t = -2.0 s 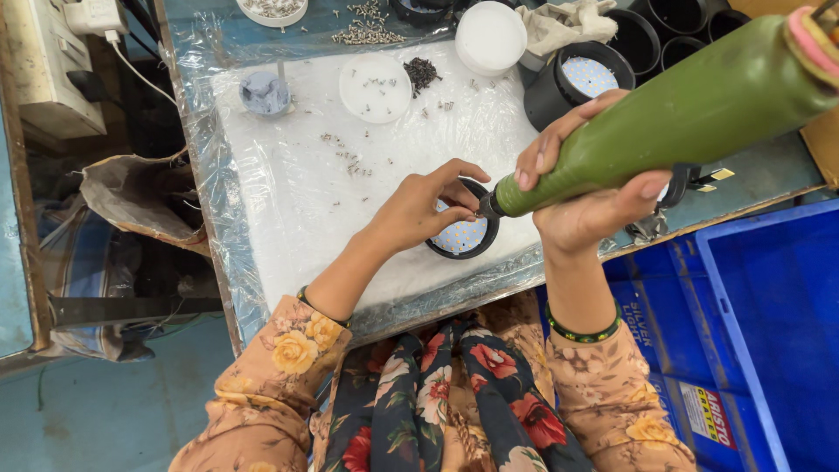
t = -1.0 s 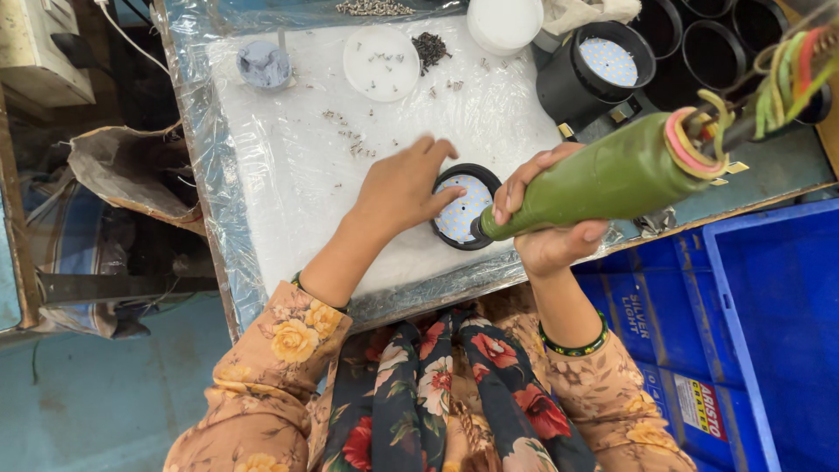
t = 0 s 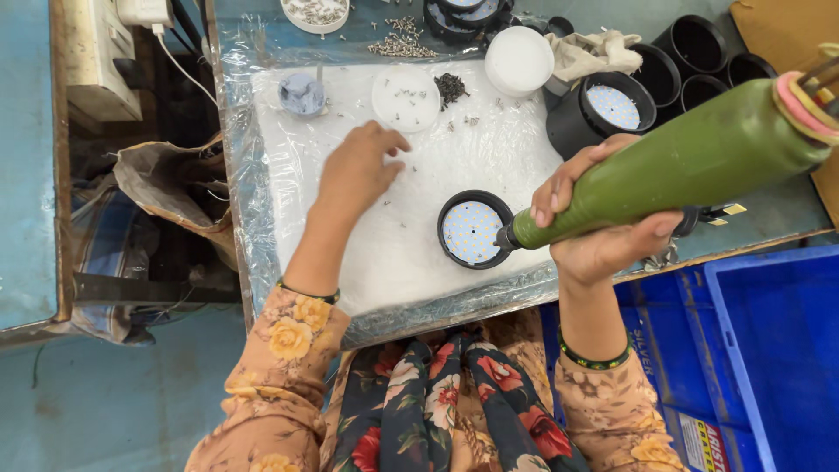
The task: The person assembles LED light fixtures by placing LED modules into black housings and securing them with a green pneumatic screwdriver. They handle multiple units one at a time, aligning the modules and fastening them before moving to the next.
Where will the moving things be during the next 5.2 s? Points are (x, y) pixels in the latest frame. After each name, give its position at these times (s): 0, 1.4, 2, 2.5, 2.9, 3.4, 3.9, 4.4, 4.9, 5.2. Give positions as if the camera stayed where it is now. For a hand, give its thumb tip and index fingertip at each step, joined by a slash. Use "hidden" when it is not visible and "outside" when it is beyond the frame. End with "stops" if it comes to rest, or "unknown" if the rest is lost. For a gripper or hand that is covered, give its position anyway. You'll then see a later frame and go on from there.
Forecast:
green pneumatic screwdriver: (669, 164) (694, 127) (683, 133) (675, 139) (652, 136) (593, 130) (589, 127) (568, 112) (559, 123) (563, 131)
left hand: (399, 168)/(404, 152) (484, 216)/(487, 189) (486, 215)/(489, 186) (485, 216)/(490, 187) (481, 211)/(479, 175) (466, 204)/(478, 179) (468, 206)/(476, 186) (463, 204)/(456, 195) stops
right hand: (684, 231)/(600, 163) (729, 192)/(625, 119) (726, 193)/(622, 120) (724, 197)/(620, 122) (663, 193)/(588, 129) (594, 176)/(542, 128) (592, 169)/(541, 124) (577, 151)/(520, 116) (566, 159)/(508, 132) (571, 167)/(518, 126)

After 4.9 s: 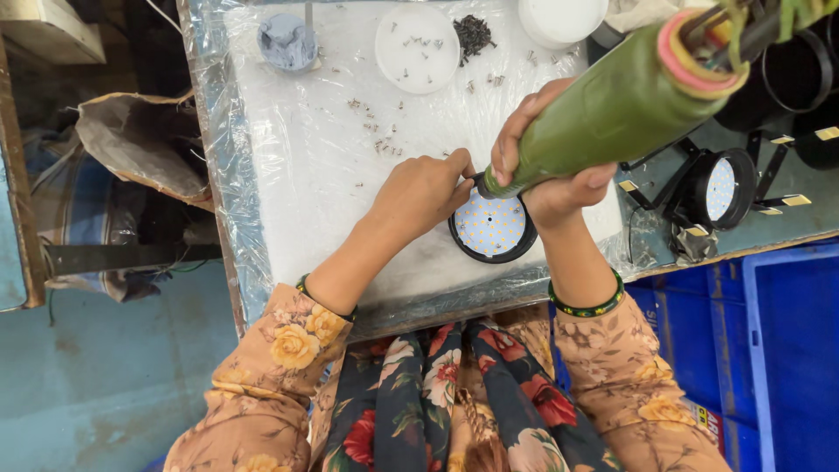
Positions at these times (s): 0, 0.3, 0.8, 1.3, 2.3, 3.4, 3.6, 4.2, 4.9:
green pneumatic screwdriver: (606, 115) (609, 126) (720, 157) (708, 161) (696, 179) (732, 190) (729, 180) (703, 171) (674, 162)
left hand: (470, 187)/(462, 177) (473, 189)/(465, 176) (473, 192)/(464, 181) (472, 192)/(466, 180) (478, 189)/(467, 178) (471, 185)/(444, 161) (468, 185)/(454, 176) stops
right hand: (611, 170)/(536, 117) (617, 180)/(549, 109) (729, 223)/(635, 141) (713, 224)/(635, 141) (719, 233)/(629, 154) (761, 258)/(657, 163) (757, 252)/(657, 160) (742, 234)/(639, 156) (728, 211)/(611, 157)

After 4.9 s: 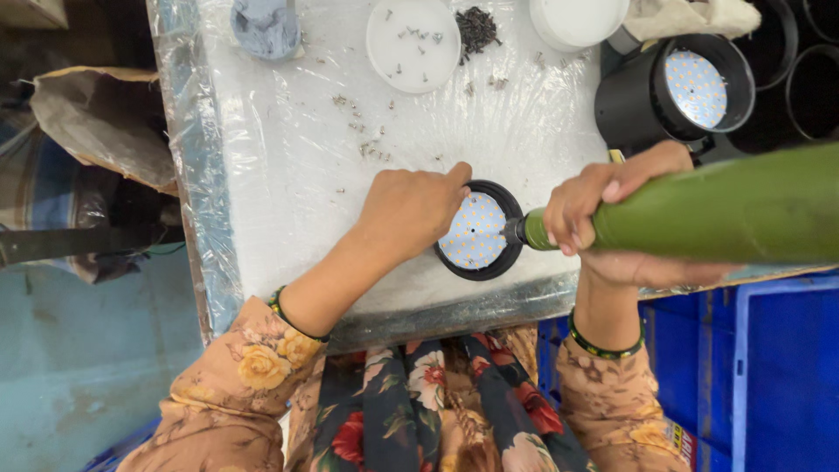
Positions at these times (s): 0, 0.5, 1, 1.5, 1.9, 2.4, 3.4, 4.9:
green pneumatic screwdriver: (695, 212) (706, 232) (704, 253) (689, 254) (688, 261) (686, 274) (681, 264) outside
round black housing with LED module: (477, 231) (474, 235) (476, 229) (475, 227) (477, 226) (478, 227) (478, 229) (493, 223)
right hand: (748, 277)/(623, 195) (728, 301)/(617, 207) (758, 358)/(622, 235) (729, 351)/(607, 233) (720, 356)/(614, 234) (684, 361)/(613, 232) (651, 346)/(617, 225) unknown

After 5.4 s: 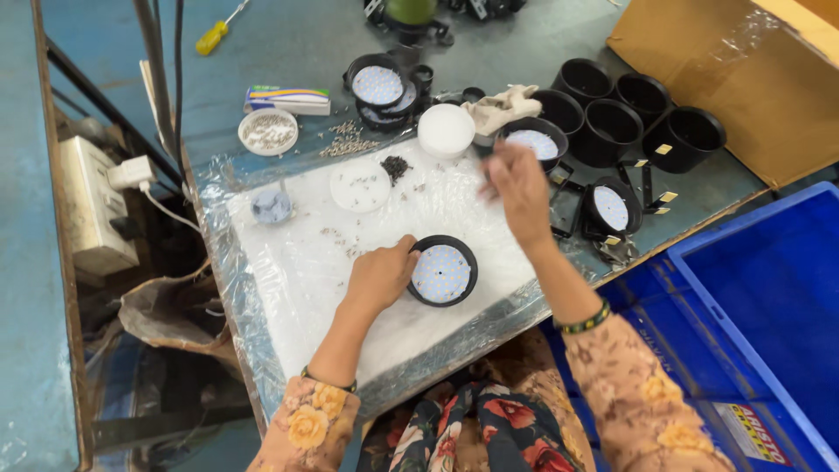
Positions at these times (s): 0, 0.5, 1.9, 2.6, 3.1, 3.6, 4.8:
round black housing with LED module: (440, 271) (430, 238) (443, 85) stops
round black housing with LED module: (532, 144) (532, 144) (537, 142) (465, 267) (451, 279) (447, 271) (450, 252)
left hand: (418, 252)/(411, 246) (408, 235)/(407, 235) (541, 171)/(550, 157) (455, 299)/(473, 293) (429, 236)/(424, 224) (430, 247)/(426, 245) (424, 233)/(420, 234)
right hand: (495, 160)/(495, 148) (495, 239)/(495, 238) (496, 235)/(497, 239) (528, 226)/(517, 227) (500, 233)/(498, 239) (479, 249)/(482, 249) (492, 245)/(480, 253)

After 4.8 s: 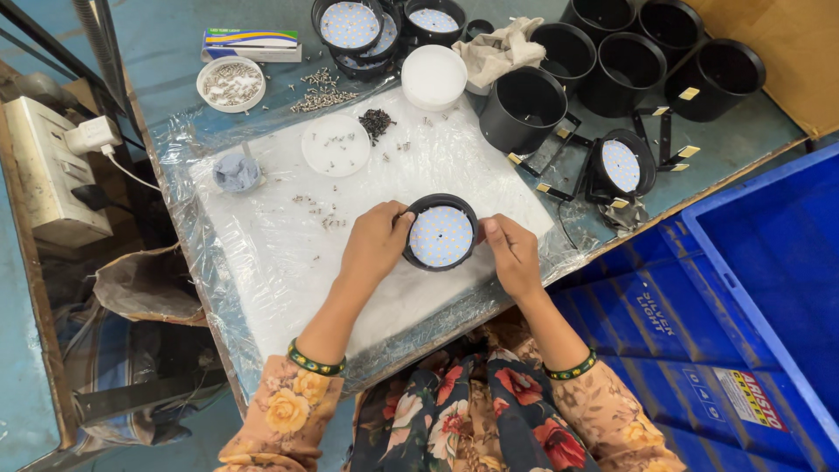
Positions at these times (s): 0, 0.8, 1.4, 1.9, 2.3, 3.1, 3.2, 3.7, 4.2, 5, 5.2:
left hand: (410, 210)/(407, 211) (436, 235)/(411, 187) (442, 255)/(446, 220) (445, 257)/(445, 220) (445, 260)/(447, 220) (446, 258)/(448, 218) (447, 259)/(448, 219) (450, 259)/(446, 220) (452, 260)/(445, 219) (424, 232)/(415, 207) (415, 239)/(417, 223)
right hand: (487, 223)/(474, 231) (476, 232)/(467, 223) (475, 241)/(465, 225) stops

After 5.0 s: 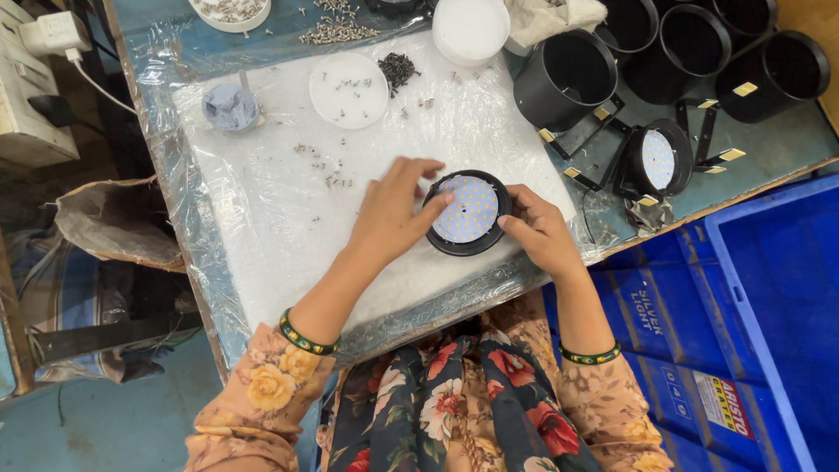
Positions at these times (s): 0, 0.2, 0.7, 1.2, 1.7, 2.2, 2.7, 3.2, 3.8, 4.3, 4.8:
left hand: (450, 200)/(443, 170) (437, 206)/(439, 188) (439, 207)/(441, 189) (438, 211)/(440, 190) (438, 211)/(440, 190) (437, 206)/(439, 190) (439, 201)/(440, 188) (444, 208)/(441, 189) (435, 207)/(440, 194) stops
right hand: (500, 220)/(493, 196) (495, 220)/(494, 198) (487, 217)/(494, 203) stops

